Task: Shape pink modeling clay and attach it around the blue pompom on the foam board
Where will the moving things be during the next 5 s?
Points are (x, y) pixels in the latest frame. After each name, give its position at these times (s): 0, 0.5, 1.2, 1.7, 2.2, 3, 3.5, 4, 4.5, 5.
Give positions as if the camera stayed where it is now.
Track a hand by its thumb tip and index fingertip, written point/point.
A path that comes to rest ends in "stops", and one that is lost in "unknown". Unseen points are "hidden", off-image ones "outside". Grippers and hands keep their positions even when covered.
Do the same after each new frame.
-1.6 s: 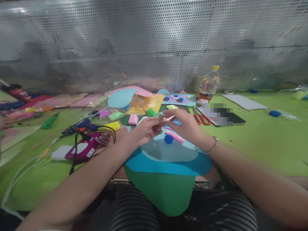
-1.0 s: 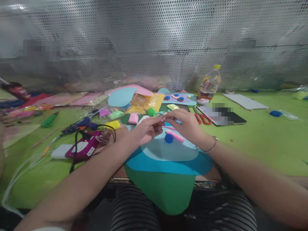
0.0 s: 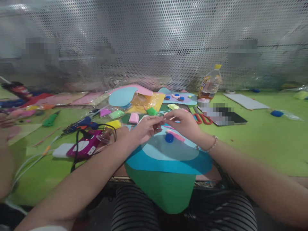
right hand: (165, 121)/(164, 120) (163, 123)/(162, 118) (165, 121)/(164, 111) (166, 121)/(166, 112) (166, 120)/(166, 111) (166, 121)/(165, 112) (165, 121)/(168, 111) (167, 121)/(168, 113) (167, 122)/(167, 115) (167, 123)/(167, 116)

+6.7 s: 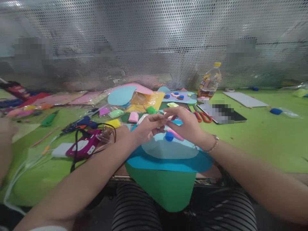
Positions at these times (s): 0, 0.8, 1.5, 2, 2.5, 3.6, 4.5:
left hand: (167, 121)/(167, 120) (167, 121)/(165, 121) (165, 119)/(164, 114) (166, 121)/(169, 110) (166, 120)/(168, 113) (164, 118)/(165, 117) (166, 120)/(165, 116)
right hand: (167, 122)/(162, 113) (167, 122)/(162, 113) (168, 117)/(167, 107) (170, 114)/(171, 105) (170, 114)/(171, 106) (168, 117)/(168, 108) (169, 117)/(169, 108)

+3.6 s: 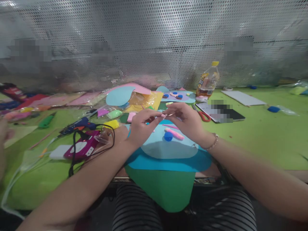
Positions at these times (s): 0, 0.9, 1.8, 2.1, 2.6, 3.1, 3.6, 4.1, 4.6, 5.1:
right hand: (167, 117)/(166, 108) (167, 117)/(167, 108) (168, 112)/(169, 122) (165, 115)/(168, 124) (168, 111)/(168, 122) (166, 112)/(168, 123) (167, 114)/(167, 108) (167, 114)/(165, 110) (166, 120)/(163, 116) (165, 119)/(165, 118)

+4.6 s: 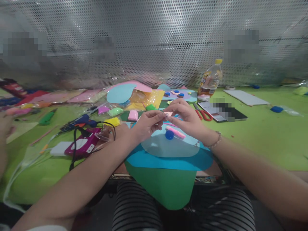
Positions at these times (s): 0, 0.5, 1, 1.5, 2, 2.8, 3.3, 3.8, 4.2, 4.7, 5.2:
right hand: (167, 118)/(165, 114) (166, 117)/(166, 116) (166, 116)/(166, 116) (165, 118)/(166, 117) (166, 117)/(166, 117) (169, 108)/(170, 120) (165, 112)/(168, 122) (165, 113)/(167, 122) (169, 114)/(167, 118) (169, 118)/(168, 117) (169, 118)/(168, 118)

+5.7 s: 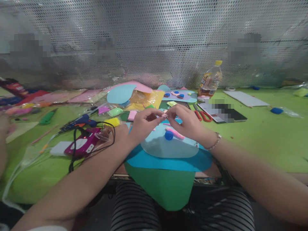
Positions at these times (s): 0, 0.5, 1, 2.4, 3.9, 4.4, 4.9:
left hand: (166, 118)/(164, 117) (167, 118)/(165, 116) (166, 119)/(165, 116) (166, 119)/(166, 116) (165, 112)/(161, 124) (163, 113)/(158, 127) (161, 108)/(161, 121)
right hand: (168, 119)/(168, 119) (169, 119)/(169, 120) (170, 121)/(169, 119) (166, 113)/(170, 124) stops

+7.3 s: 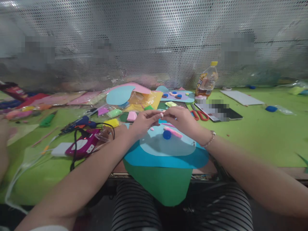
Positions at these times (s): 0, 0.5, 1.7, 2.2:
small piece of pale pink modeling clay: (161, 115) (162, 115) hidden (157, 125)
left hand: (163, 115)/(164, 113) (163, 118)/(161, 115) (156, 124)/(156, 120) (155, 126)/(154, 126)
right hand: (163, 118)/(163, 120) (162, 119)/(163, 121) (162, 120)/(163, 120) (159, 128)/(160, 128)

